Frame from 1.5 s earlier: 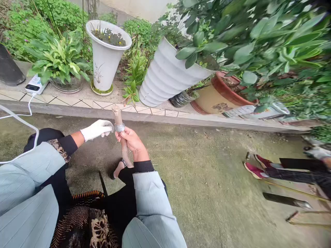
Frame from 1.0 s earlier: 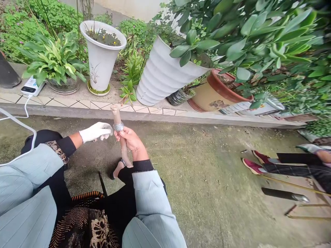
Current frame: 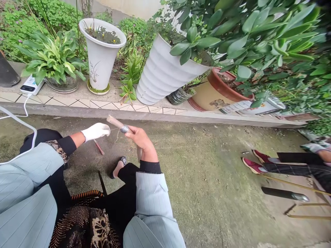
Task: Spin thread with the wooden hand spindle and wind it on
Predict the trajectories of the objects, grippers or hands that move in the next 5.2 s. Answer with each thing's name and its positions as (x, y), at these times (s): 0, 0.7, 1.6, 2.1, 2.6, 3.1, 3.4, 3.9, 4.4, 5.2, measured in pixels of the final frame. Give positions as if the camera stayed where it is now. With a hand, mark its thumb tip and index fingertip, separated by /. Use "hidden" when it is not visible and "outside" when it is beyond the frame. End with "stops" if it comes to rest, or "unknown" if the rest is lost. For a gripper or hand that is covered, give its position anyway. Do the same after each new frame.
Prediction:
bent wooden stick wound with gray thread: (125, 129) (125, 130) (127, 126) (113, 145) (118, 133) (95, 171) (108, 148) (107, 151) (97, 166) (106, 162)
small reddish-brown wooden spindle: (99, 147) (93, 151) (95, 149) (96, 150) (81, 165) (65, 181) (71, 173) (89, 171) (84, 174) (77, 168)
left hand: (110, 134)/(109, 137) (112, 135)/(110, 137) (112, 134)/(110, 137) (109, 144)/(107, 146) (105, 146)/(102, 149) (92, 159)/(90, 159) (98, 157)/(96, 159) (97, 159)/(96, 160) (96, 154)/(96, 154) (96, 156)/(95, 157)
right hand: (125, 134)/(122, 129) (124, 135)/(121, 131) (126, 133)/(121, 124) (119, 149)/(118, 150) (118, 139)/(115, 129) (101, 175)/(96, 170) (108, 157)/(107, 144) (111, 156)/(109, 149) (101, 172)/(98, 163) (110, 169)/(105, 159)

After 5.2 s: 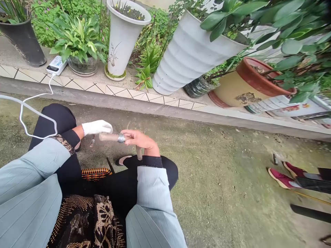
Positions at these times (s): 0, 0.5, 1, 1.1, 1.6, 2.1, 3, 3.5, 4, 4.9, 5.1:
bent wooden stick wound with gray thread: (121, 138) (126, 123) (127, 128) (133, 118) (117, 135) (140, 115) (130, 122) (122, 130) (127, 131) (136, 120) (127, 121)
small reddish-brown wooden spindle: (93, 142) (100, 142) (97, 137) (96, 138) (94, 141) hidden hidden (109, 151) (108, 146) (112, 144) (105, 143)
left hand: (111, 132)/(110, 134) (111, 139)/(109, 143) (111, 127)/(110, 130) (113, 130)/(111, 133) (110, 133)/(107, 136) (114, 134)/(112, 138) (113, 128)/(111, 132) (112, 141)/(109, 142) (112, 126)/(111, 130) (113, 127)/(113, 132) (114, 137)/(112, 141)
right hand: (124, 144)/(119, 136) (126, 127)/(129, 122) (126, 134)/(122, 124) (131, 124)/(131, 115) (121, 139)/(118, 134) (136, 119)/(136, 114) (128, 128)/(126, 118) (124, 135)/(125, 131) (126, 136)/(122, 126) (133, 125)/(131, 118) (127, 125)/(129, 120)

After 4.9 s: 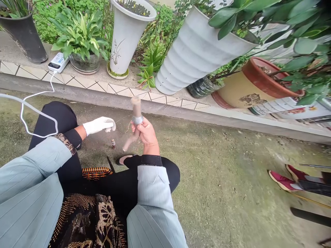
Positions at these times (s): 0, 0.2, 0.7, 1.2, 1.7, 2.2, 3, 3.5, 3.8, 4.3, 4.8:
bent wooden stick wound with gray thread: (138, 120) (129, 120) (123, 134) (121, 136) (139, 116) (120, 138) (122, 129) (136, 118) (125, 125) (118, 142) (129, 123)
small reddish-brown wooden spindle: (113, 143) (106, 142) (104, 138) (104, 140) (109, 138) (104, 140) (105, 142) (105, 139) (104, 141) (101, 138) (105, 141)
left hand: (114, 126)/(114, 131) (115, 137)/(113, 140) (113, 126)/(111, 130) (112, 134)/(109, 137) (116, 131)/(115, 136) (115, 138)/(111, 141) (115, 139)/(112, 141) (116, 129)/(115, 134) (116, 139)/(113, 142) (113, 132)/(111, 135) (117, 139)/(114, 143)
right hand: (135, 125)/(132, 117) (128, 125)/(130, 119) (125, 140)/(119, 130) (124, 140)/(122, 135) (136, 121)/(136, 114) (123, 142)/(120, 137) (125, 135)/(124, 129) (134, 124)/(133, 115) (127, 131)/(127, 125) (122, 146)/(118, 143) (128, 128)/(129, 122)

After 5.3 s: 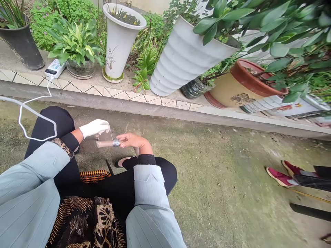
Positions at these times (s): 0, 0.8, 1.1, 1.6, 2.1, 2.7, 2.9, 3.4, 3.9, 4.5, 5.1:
bent wooden stick wound with gray thread: (116, 143) (116, 143) (126, 129) (118, 135) (135, 118) (115, 146) (126, 132) (119, 134) (137, 118) (116, 140) (129, 119)
small reddish-brown wooden spindle: (97, 136) (101, 137) (103, 137) hidden hidden (96, 141) (94, 138) (98, 146) (97, 144) (95, 142) (102, 144)
left hand: (109, 129)/(107, 132) (110, 137)/(107, 140) (112, 132)/(111, 135) (112, 141)/(108, 143) (114, 136)/(111, 140) (110, 137)/(107, 139) (111, 128)/(109, 132) (111, 138)/(109, 141) (114, 136)/(111, 140) (111, 137)/(108, 139) (115, 139)/(113, 143)
right hand: (120, 149)/(115, 144) (119, 146)/(117, 142) (126, 133)/(123, 125) (122, 140)/(121, 135) (132, 122)/(133, 118) (119, 151)/(116, 145) (126, 137)/(122, 128) (122, 138)/(122, 133) (134, 123)/(133, 117) (120, 143)/(118, 138) (127, 123)/(127, 119)

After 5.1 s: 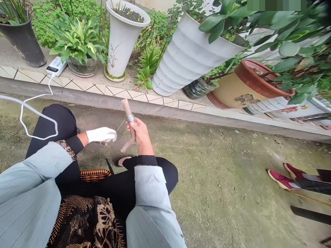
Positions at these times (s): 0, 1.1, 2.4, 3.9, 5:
bent wooden stick wound with gray thread: (130, 118) (122, 130) (127, 128) (119, 139) (116, 147)
small reddish-brown wooden spindle: (103, 143) hidden (97, 140) stops
left hand: (116, 139)/(114, 142) (115, 143)/(111, 147) (114, 133)/(112, 138) (112, 140)/(110, 142) (111, 127)/(109, 130)
right hand: (128, 123)/(128, 118) (124, 135)/(124, 130) (127, 133)/(124, 123) (122, 142)/(120, 139) (121, 151)/(116, 146)

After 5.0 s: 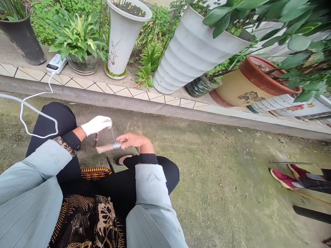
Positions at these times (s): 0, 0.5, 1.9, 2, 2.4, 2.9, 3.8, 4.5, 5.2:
bent wooden stick wound with gray thread: (117, 145) (125, 125) (121, 136) (130, 124) (121, 134) (119, 138) (121, 132) (125, 116) (122, 112)
small reddish-brown wooden spindle: (96, 141) (102, 146) (97, 140) (96, 143) (101, 145) (97, 145) (100, 142) (99, 143) hidden
left hand: (111, 125)/(109, 129) (115, 140)/(112, 144) (112, 123)/(110, 128) (114, 127)/(112, 131) (115, 136)/(111, 140) (113, 127)/(111, 130) (115, 132)/(112, 133) (115, 133)/(114, 136) (118, 104)/(117, 108)
right hand: (122, 149)/(116, 145) (127, 130)/(127, 125) (123, 141)/(118, 134) (129, 128)/(127, 119) (124, 138)/(123, 134) (122, 143)/(116, 136) (122, 137)/(119, 130) (124, 119)/(123, 114) (125, 116)/(119, 113)

